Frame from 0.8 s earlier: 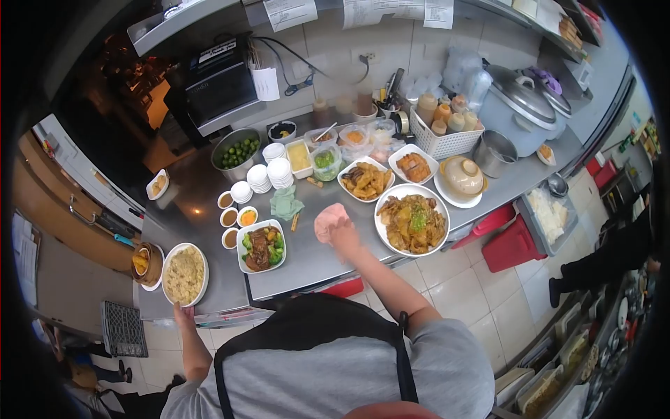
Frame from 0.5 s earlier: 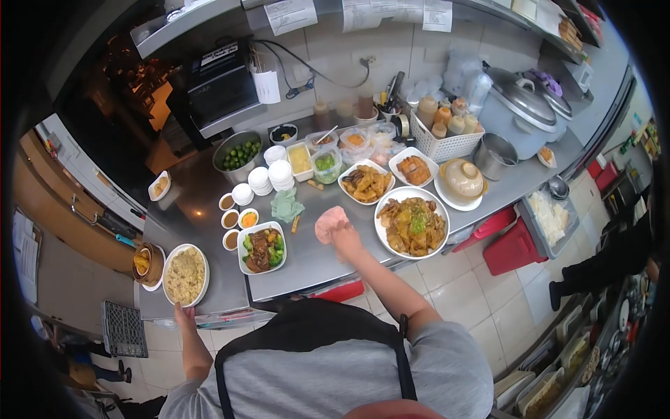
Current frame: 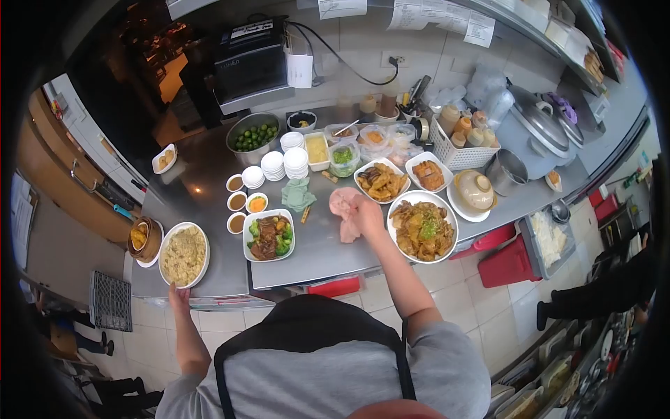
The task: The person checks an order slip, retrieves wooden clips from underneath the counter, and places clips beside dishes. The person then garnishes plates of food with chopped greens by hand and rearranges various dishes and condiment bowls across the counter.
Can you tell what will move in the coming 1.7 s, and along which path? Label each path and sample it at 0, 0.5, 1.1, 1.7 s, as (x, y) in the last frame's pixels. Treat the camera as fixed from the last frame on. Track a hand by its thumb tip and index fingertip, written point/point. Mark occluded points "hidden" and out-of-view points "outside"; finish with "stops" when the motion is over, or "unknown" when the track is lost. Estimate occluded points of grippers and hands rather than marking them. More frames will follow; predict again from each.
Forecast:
bamboo steamer on white plate: (144, 241) (144, 241) (144, 241) (148, 255)
left hand: (171, 279)/(175, 278) (171, 282)/(175, 280) (140, 270)/(142, 269) (145, 277)/(140, 269)
right hand: (351, 205)/(352, 200) (238, 278)/(239, 276) (209, 272)/(224, 254) (210, 259)/(216, 248)

